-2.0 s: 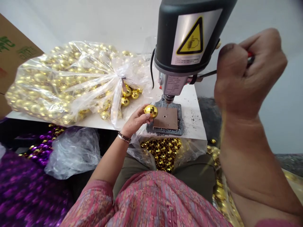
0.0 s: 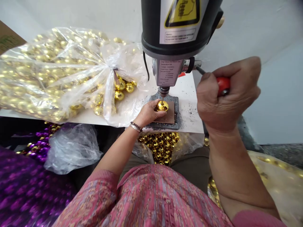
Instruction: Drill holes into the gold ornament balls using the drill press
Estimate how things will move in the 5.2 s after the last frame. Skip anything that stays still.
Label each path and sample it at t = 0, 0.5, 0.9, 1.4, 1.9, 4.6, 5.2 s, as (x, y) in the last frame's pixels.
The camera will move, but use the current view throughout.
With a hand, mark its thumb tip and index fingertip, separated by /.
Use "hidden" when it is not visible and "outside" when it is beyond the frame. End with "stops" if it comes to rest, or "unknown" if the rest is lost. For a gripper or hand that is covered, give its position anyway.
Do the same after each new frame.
drill press lever with red knob: (222, 85) (213, 95) (205, 101) (250, 40) (246, 50) hidden hidden
gold ornament ball: (163, 107) (163, 107) (164, 106) (161, 116) hidden hidden hidden
left hand: (165, 113)/(163, 103) (166, 113)/(164, 101) (166, 113)/(164, 102) (164, 127)/(165, 113) (118, 96)/(119, 89) (157, 107)/(157, 107) (162, 110)/(160, 102)
right hand: (207, 74)/(207, 82) (203, 88)/(203, 88) (199, 95)/(197, 96) (237, 16)/(241, 44) (228, 32)/(228, 54) unknown

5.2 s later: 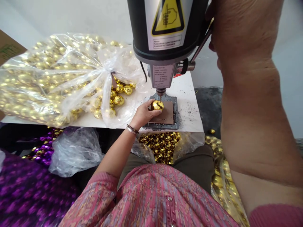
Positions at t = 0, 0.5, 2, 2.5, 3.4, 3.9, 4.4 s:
drill press lever with red knob: hidden hidden (214, 90) (240, 41) (231, 9) (228, 8) (225, 6)
gold ornament ball: (158, 106) (160, 107) (162, 107) (165, 138) hidden hidden hidden
gold ornament ball: hidden hidden hidden hidden (142, 105) (155, 106) (160, 108)
left hand: (161, 111)/(158, 103) (163, 114)/(161, 102) (162, 115)/(161, 103) (155, 125)/(155, 111) (142, 103)/(143, 104) (158, 109)/(156, 105) (162, 114)/(158, 101)

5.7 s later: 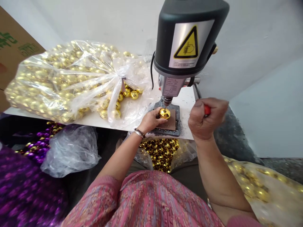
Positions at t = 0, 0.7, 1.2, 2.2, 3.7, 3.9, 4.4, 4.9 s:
drill press lever with red knob: (205, 110) (239, 60) (243, 69) (234, 41) (228, 41) (237, 70) (213, 104) (210, 107)
gold ornament ball: (165, 114) (168, 133) hidden hidden hidden hidden hidden hidden
gold ornament ball: hidden hidden hidden (142, 114) (164, 114) stops
left hand: (165, 121)/(165, 110) (165, 132)/(163, 116) (138, 97)/(135, 94) (143, 114)/(143, 107) (166, 120)/(166, 110) stops
right hand: (196, 105)/(196, 105) (220, 54)/(226, 60) (220, 59)/(226, 66) (227, 25)/(229, 43) (232, 10)/(219, 39) (217, 62)/(233, 67) (203, 99)/(203, 99) (198, 101)/(198, 100)

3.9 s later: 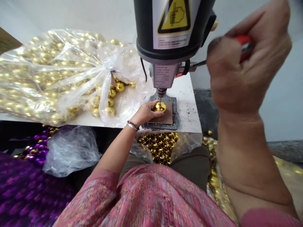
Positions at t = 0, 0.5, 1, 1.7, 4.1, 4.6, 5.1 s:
drill press lever with red knob: (239, 49) (210, 94) (207, 97) (200, 102) (226, 13) stops
gold ornament ball: hidden hidden hidden hidden hidden (107, 102) (153, 131)
left hand: (162, 113)/(162, 102) (162, 113)/(162, 103) (162, 113)/(162, 103) (163, 114)/(162, 106) (113, 104)/(117, 99) (116, 112)/(114, 111) (145, 119)/(154, 119)
right hand: (215, 38)/(236, 43) (199, 88)/(199, 88) (194, 91)/(194, 90) (192, 98)/(191, 95) unknown

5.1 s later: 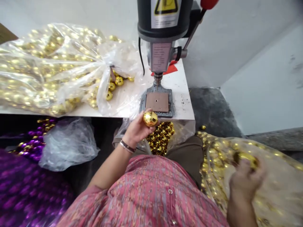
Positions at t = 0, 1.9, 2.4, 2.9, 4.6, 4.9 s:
drill press lever with red knob: (207, 4) (207, 4) (207, 4) (207, 4) outside (216, 1)
gold ornament ball: (151, 119) (149, 97) (154, 96) (157, 97) stops
left hand: (143, 107)/(151, 108) (153, 101)/(151, 96) (157, 101)/(153, 93) (156, 104)/(156, 99) (160, 102)/(161, 96) (160, 102)/(160, 94)

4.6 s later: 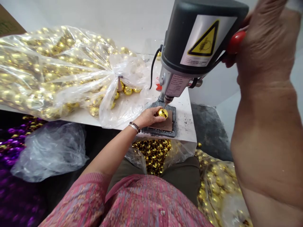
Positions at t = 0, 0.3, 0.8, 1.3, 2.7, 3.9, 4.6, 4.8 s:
drill press lever with red knob: (236, 43) (238, 46) (217, 102) (208, 109) (238, 78) (248, 44) (245, 42) (249, 51)
right hand: outside/(218, 35) outside/(226, 36) (211, 92)/(208, 88) (205, 105)/(196, 95) (237, 66)/(214, 65) (236, 28)/(239, 44) (244, 16)/(245, 37) (245, 27)/(223, 51)

